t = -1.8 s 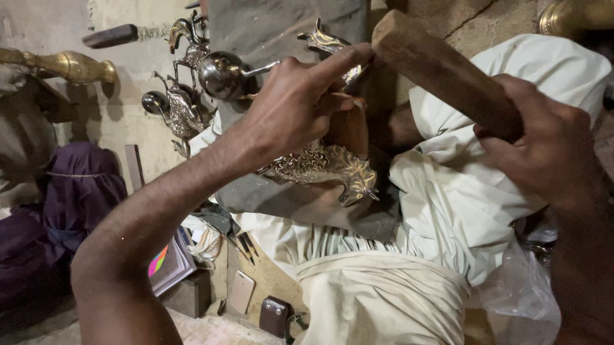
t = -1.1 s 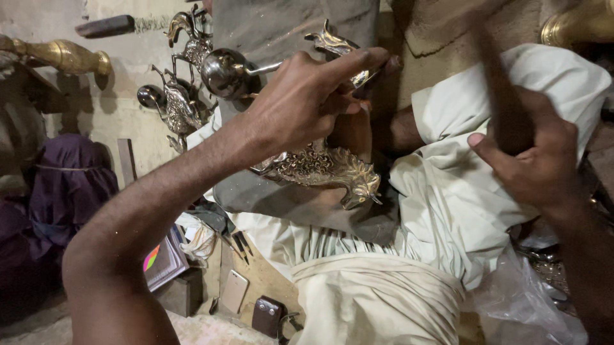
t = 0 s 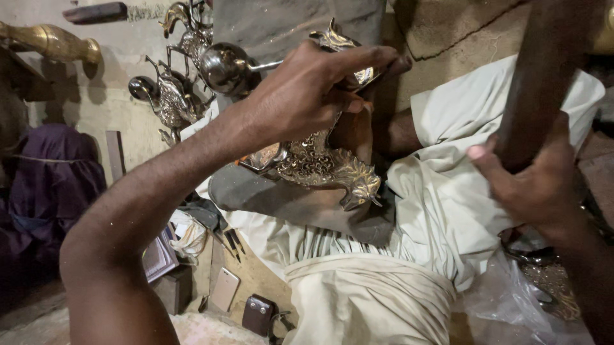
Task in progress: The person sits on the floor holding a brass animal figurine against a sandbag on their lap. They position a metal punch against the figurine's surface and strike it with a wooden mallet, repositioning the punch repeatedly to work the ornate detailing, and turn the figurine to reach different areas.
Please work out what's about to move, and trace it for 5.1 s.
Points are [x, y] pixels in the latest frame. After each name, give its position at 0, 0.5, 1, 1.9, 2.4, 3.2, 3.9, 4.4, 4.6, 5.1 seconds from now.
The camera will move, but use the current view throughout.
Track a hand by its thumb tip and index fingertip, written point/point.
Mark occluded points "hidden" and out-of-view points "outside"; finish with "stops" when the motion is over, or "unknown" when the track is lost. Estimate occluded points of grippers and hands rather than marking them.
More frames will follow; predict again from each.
wooden mallet stick: [539, 81] [473, 98] [468, 97] [573, 105] [449, 92] [504, 78] [500, 79] [429, 69] [433, 76] [498, 93]
dark metal punch: [382, 77] [367, 90] [365, 91] [355, 108] [346, 111] [348, 109] [350, 106] [344, 105] [341, 106] [320, 111]
left hand: [361, 103]/[397, 50] [346, 111]/[381, 63] [347, 113]/[375, 62] [334, 127]/[358, 88] [338, 125]/[364, 80] [328, 121]/[363, 87] [331, 118]/[363, 83] [331, 115]/[357, 78] [325, 118]/[353, 79] [318, 128]/[311, 96]
right hand: [471, 151]/[506, 121] [471, 164]/[507, 120] [494, 161]/[520, 126] [500, 130]/[525, 126] [477, 125]/[493, 120] [448, 116]/[463, 114] [434, 114]/[457, 111] [442, 112]/[457, 106] [446, 118]/[469, 103] [496, 133]/[511, 103]

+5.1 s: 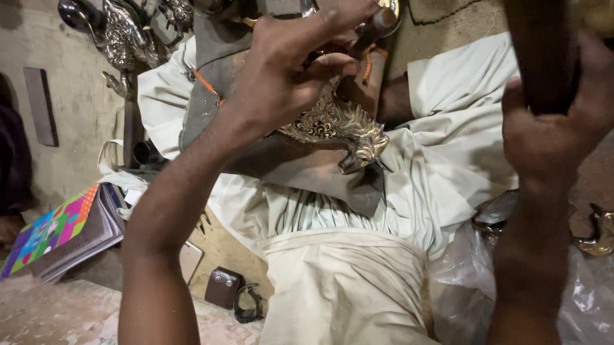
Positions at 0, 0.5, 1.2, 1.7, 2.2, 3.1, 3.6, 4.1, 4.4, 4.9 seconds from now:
wooden mallet stick: [542, 48] [599, 44] [586, 60] [460, 52] [558, 67] [579, 50] [571, 48] [544, 38] outside [474, 104]
dark metal punch: [366, 36] [368, 38] [376, 40] [363, 53] [378, 45] [348, 46] [375, 51] [372, 55] [375, 56] [9, 25]
left hand: [352, 64]/[368, 9] [346, 59]/[371, 10] [353, 67]/[368, 32] [360, 71]/[367, 43] [353, 69]/[383, 26] [358, 71]/[370, 23] [354, 70]/[378, 25] [346, 80]/[377, 31] [347, 83]/[374, 44] [68, 50]/[10, 18]
right hand: [524, 95]/[560, 58] [564, 74]/[574, 39] [500, 77]/[523, 44] [501, 98]/[515, 44] [496, 81]/[509, 53] [498, 89]/[522, 40] [498, 77]/[520, 31] [502, 84]/[525, 46] [513, 91]/[523, 47] [446, 160]/[470, 135]

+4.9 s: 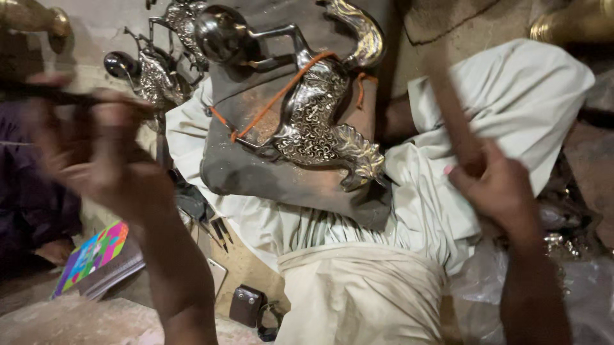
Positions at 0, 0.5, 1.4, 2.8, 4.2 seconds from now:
ornate brass horse figurine: [312, 117] [312, 117] [300, 117] [297, 120] [254, 289]
wooden mallet stick: [457, 120] [395, 223] stops
dark metal punch: [67, 96] [243, 83] [186, 118] hidden [226, 259]
orange cord: [286, 90] [286, 90] [254, 96] [282, 29] [315, 52]
left hand: [107, 108]/[68, 91] [264, 109]/[253, 97] [215, 143]/[191, 138] [254, 27]/outside [270, 290]/[251, 269]
right hand: [446, 172]/[468, 147] [395, 84]/[397, 61] [354, 170]/[358, 162] [350, 172]/[353, 156] [327, 269]/[314, 231]

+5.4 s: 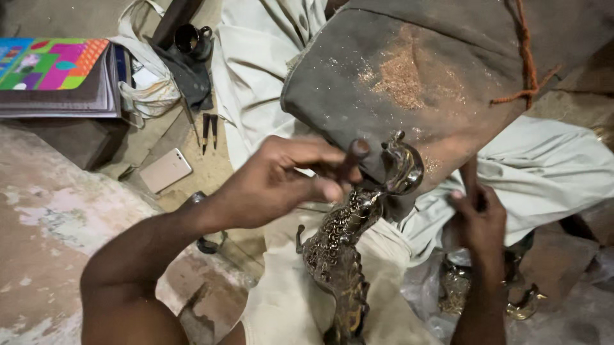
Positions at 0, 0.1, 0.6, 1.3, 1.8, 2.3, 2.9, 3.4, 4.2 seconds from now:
wooden mallet stick: [468, 192] [490, 190] [595, 220] [579, 198] [606, 181] [585, 180] [599, 170] [513, 193] [612, 187]
dark metal punch: [351, 163] [360, 174] [381, 215] [384, 217] [375, 214] [377, 215] [372, 214] [369, 214] [374, 215]
left hand: [342, 195]/[359, 175] [350, 210]/[369, 193] [366, 232]/[409, 204] [363, 228]/[408, 200] [358, 216]/[394, 197] [353, 215]/[394, 192] [356, 219]/[388, 195] [349, 214]/[384, 200] [356, 219]/[392, 200]
right hand: [452, 191]/[462, 184] [486, 195]/[480, 198] [592, 226]/[582, 229] [553, 228]/[565, 199] [543, 205]/[562, 173] [552, 188]/[570, 153] [541, 189]/[546, 186] [537, 182]/[543, 177] [544, 195]/[552, 167]

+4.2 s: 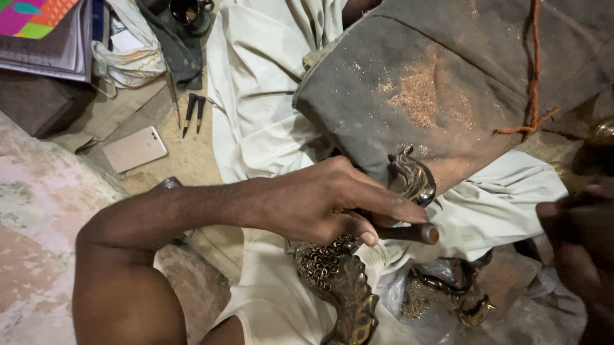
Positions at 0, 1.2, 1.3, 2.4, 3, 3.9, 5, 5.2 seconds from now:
wooden mallet stick: [593, 225] hidden hidden [612, 210] [521, 232] [519, 234] [562, 254] [567, 256]
dark metal punch: [399, 233] [412, 231] [411, 231] [395, 225] [395, 228] [396, 231] [435, 228] [436, 230]
left hand: [376, 235]/[423, 221] [395, 241]/[450, 221] [395, 242]/[455, 225] [365, 243]/[416, 215] [370, 244]/[420, 218] [377, 238]/[432, 220] [409, 235]/[470, 227] [410, 228]/[466, 225]
right hand: [534, 225]/[546, 201] [539, 231]/[564, 201] [540, 236]/[568, 205] [552, 223]/[581, 203] [536, 235]/[589, 195] [535, 233]/[577, 200] [491, 252]/[525, 237] [504, 264]/[526, 249]

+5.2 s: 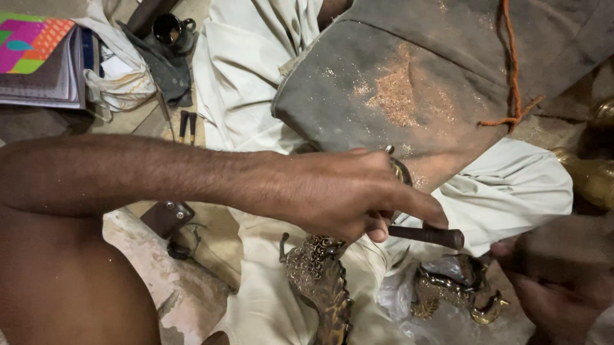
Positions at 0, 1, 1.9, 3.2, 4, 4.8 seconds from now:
wooden mallet stick: [566, 249] [572, 250] [523, 257] [561, 259] [585, 286] [516, 178]
dark metal punch: [416, 234] [397, 233] [393, 237] [401, 241] [409, 245] [400, 217]
left hand: [391, 234]/[446, 227] [376, 232]/[424, 224] [372, 239]/[428, 233] [376, 241]/[443, 240] [385, 241]/[455, 244] [383, 235]/[401, 189]
right hand: [503, 261]/[523, 244] [530, 264]/[535, 248] [529, 258]/[534, 257] [522, 258]/[523, 250] [507, 267]/[539, 255] [533, 210]/[556, 166]

